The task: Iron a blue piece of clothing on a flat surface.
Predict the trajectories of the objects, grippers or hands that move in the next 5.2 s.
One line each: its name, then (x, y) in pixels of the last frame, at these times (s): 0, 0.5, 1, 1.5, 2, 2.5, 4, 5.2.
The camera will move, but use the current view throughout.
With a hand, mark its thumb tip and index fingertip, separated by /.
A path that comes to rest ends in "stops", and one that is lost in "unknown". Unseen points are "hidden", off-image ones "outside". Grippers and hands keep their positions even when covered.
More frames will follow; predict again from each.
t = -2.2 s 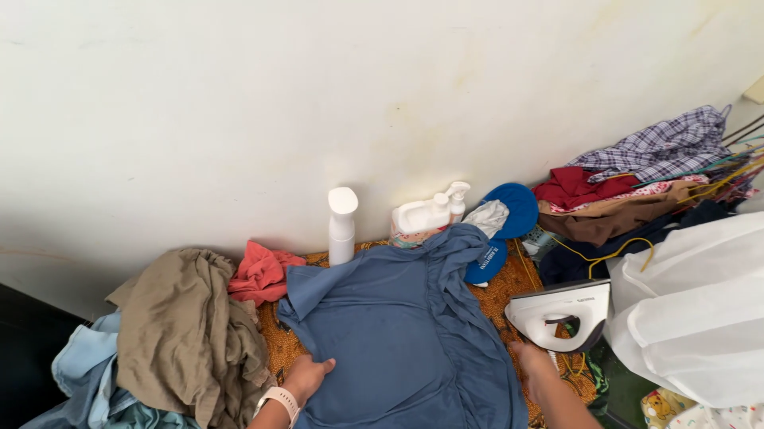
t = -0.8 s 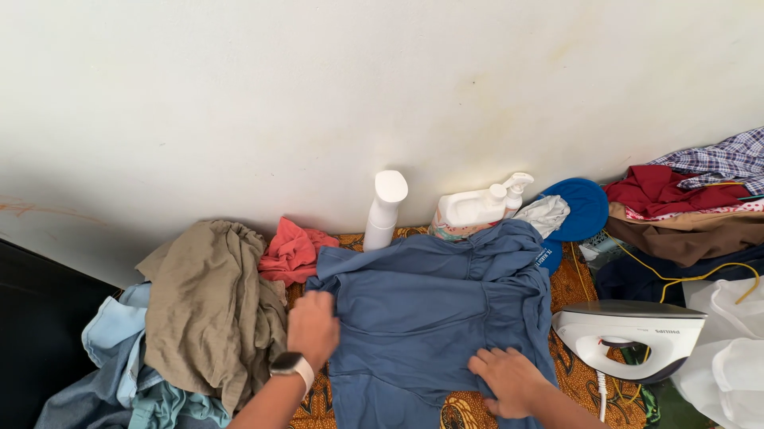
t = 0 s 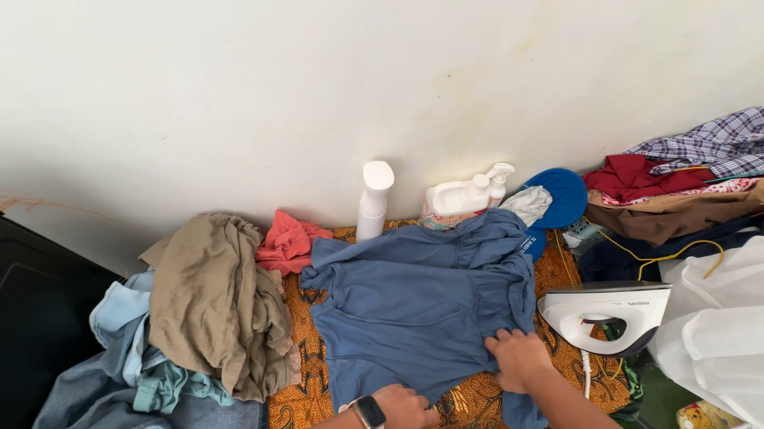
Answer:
blue garment: (424, 310) (424, 313) (431, 301) (431, 306) (433, 311) (430, 315) (423, 280) (415, 282)
white and dark clothes iron: (606, 318) (606, 318) (606, 318) (606, 318) (606, 318) (615, 324) (326, 327) (360, 368)
left hand: (422, 425)/(423, 418) (426, 419)/(424, 417) (394, 342)/(394, 323) (380, 350)/(365, 299) (365, 357)/(346, 300) (337, 329)/(323, 302) (314, 322)/(308, 338) (315, 368)/(312, 377)
right hand: (513, 370)/(492, 346) (457, 308)/(464, 309) (455, 319)/(465, 321) (448, 341)/(466, 294) (470, 358)/(490, 307) (592, 333)/(629, 354) (348, 327)/(371, 303) (368, 339)/(388, 316)

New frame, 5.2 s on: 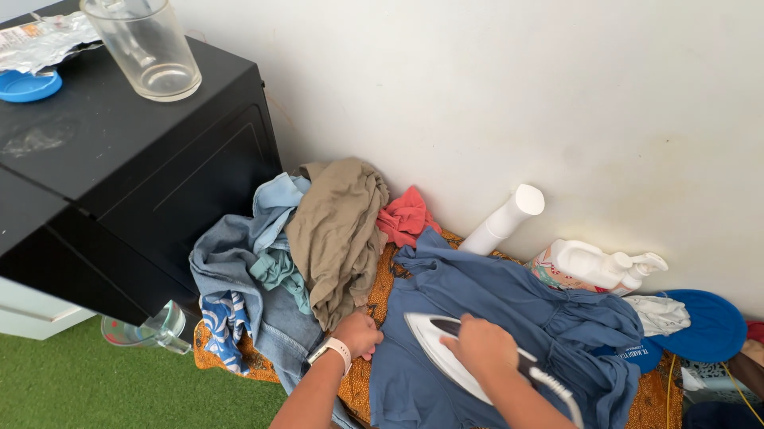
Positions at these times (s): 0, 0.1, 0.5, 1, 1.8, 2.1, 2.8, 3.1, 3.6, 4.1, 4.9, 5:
blue garment: (507, 319) (508, 319) (522, 315) (511, 340) (512, 364) (502, 355) (498, 344) (500, 347) (502, 353) (510, 335) (519, 334) (522, 333)
white and dark clothes iron: (468, 353) (453, 350) (484, 352) (518, 393) outside (515, 428) (518, 415) outside (506, 424) (471, 366) (475, 371) (477, 374)
left hand: (378, 338)/(373, 343) (379, 338)/(375, 344) outside/(454, 409) outside outside outside outside outside outside (399, 408)/(400, 392) (371, 415)/(376, 406) (371, 414)/(375, 405)
right hand: (442, 342)/(468, 333) (425, 342)/(454, 327) (458, 335)/(483, 325) (488, 388)/(513, 373) (479, 406)/(507, 413) (521, 394)/(547, 402) (549, 397)/(550, 399) (550, 414)/(560, 420) (494, 407)/(514, 401) (450, 351)/(470, 342) stops

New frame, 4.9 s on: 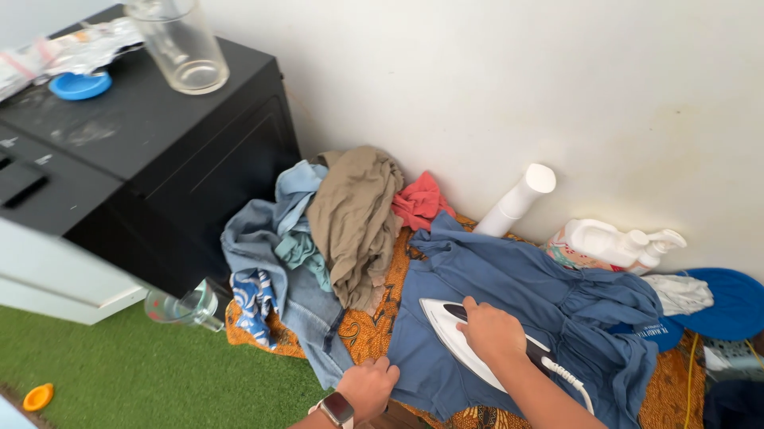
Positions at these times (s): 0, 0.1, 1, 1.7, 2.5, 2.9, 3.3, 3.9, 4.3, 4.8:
white and dark clothes iron: (480, 342) (482, 345) (464, 358) (442, 351) (492, 359) (510, 366) (493, 362) (454, 343) (441, 332) (423, 322)
left hand: (381, 388)/(386, 379) (382, 387)/(386, 379) (386, 390)/(386, 382) (363, 308)/(362, 312) (409, 315)/(393, 313) (426, 282)/(420, 276) (418, 288)/(404, 283) (410, 286)/(401, 280) (374, 310)/(376, 301) (376, 314)/(374, 302)
right hand: (458, 327)/(473, 314) (460, 330)/(474, 315) (441, 347)/(447, 327) (421, 353)/(422, 336) (481, 353)/(493, 337) (501, 359)/(517, 347) (484, 363)/(498, 348) (440, 337)/(453, 324) (432, 329)/(442, 313) (413, 312)/(426, 299)

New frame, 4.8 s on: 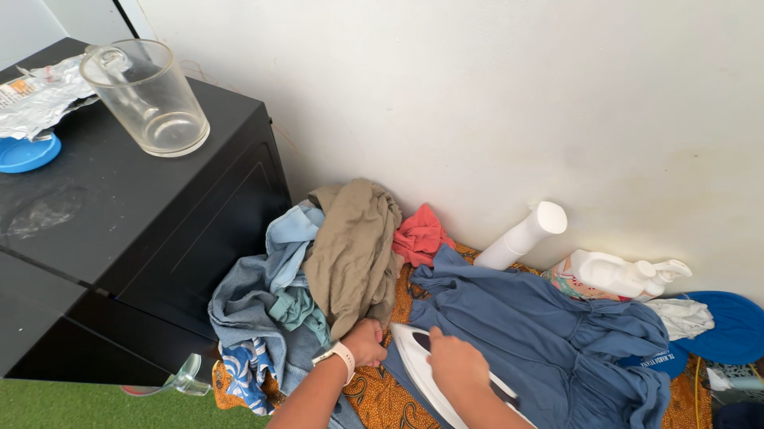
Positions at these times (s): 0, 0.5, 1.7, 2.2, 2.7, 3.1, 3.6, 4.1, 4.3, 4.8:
blue garment: (531, 340) (525, 335) (524, 352) (533, 359) (509, 365) (529, 374) (526, 363) (557, 366) (590, 360) (599, 201)
white and dark clothes iron: (444, 375) (451, 387) (510, 422) outside outside outside outside stops
left hand: (383, 355)/(379, 342) (381, 356)/(376, 341) (406, 353)/(391, 339) (423, 338)/(432, 331) (374, 282)/(371, 278) (464, 380)/(419, 371) (490, 387)/(486, 384) (502, 321)/(505, 321) (473, 277)/(481, 282) (525, 144)/(539, 143)
right hand: (428, 359)/(439, 342) (438, 386)/(450, 370) (491, 403)/(501, 384) outside/(555, 415) outside outside outside (626, 424)/(605, 409) (709, 413)/(674, 379) outside

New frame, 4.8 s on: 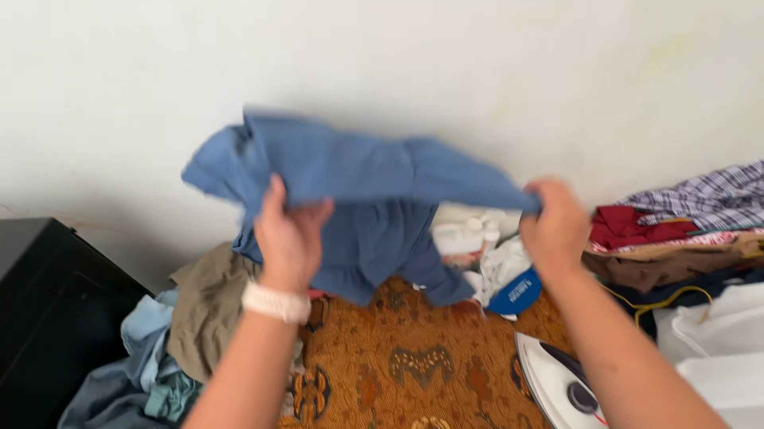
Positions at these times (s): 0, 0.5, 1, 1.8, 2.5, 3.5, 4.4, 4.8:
blue garment: (358, 197) (371, 335) (379, 354) (376, 341) (379, 335) (383, 348) stops
left hand: (273, 177)/(298, 169) (310, 386)/(314, 395) (315, 428)/outside (347, 357)/(342, 347) (359, 400)/(366, 376) outside/(354, 420) outside/(354, 426) (364, 427)/outside
right hand: (535, 208)/(530, 189) (505, 393)/(484, 388) outside/(511, 425) (426, 332)/(439, 313) (446, 300)/(455, 293) outside/(498, 413) (532, 383)/(537, 372) (558, 375)/(574, 364)

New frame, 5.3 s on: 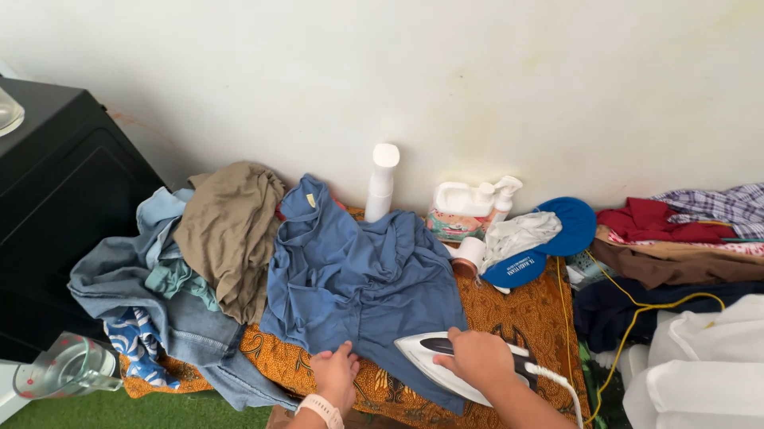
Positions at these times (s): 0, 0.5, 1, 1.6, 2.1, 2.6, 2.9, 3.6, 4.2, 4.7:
blue garment: (364, 284) (375, 289) (366, 289) (368, 292) (373, 287) (376, 278) (374, 285) (362, 263) (368, 288) (365, 287)
white and dark clothes iron: (466, 363) (439, 359) (433, 361) (482, 368) (455, 350) (455, 361) (462, 358) (421, 331) (496, 372) (491, 376)
left hand: (349, 343)/(331, 350) (344, 347)/(319, 344) (335, 351)/(321, 347) (334, 352)/(324, 347) (331, 353)/(322, 350) (384, 297)/(359, 254) (367, 252)/(359, 249) (370, 260)/(362, 253) (359, 354)/(369, 340) (362, 358)/(360, 353)
right hand: (432, 365)/(456, 345) (407, 365)/(428, 344) (398, 366)/(422, 345) (455, 385)/(471, 358) (421, 338)/(447, 325) (424, 361)/(443, 339) (425, 331)/(450, 323) (380, 307)/(403, 296) (456, 324)/(482, 328) (454, 343)/(478, 336)

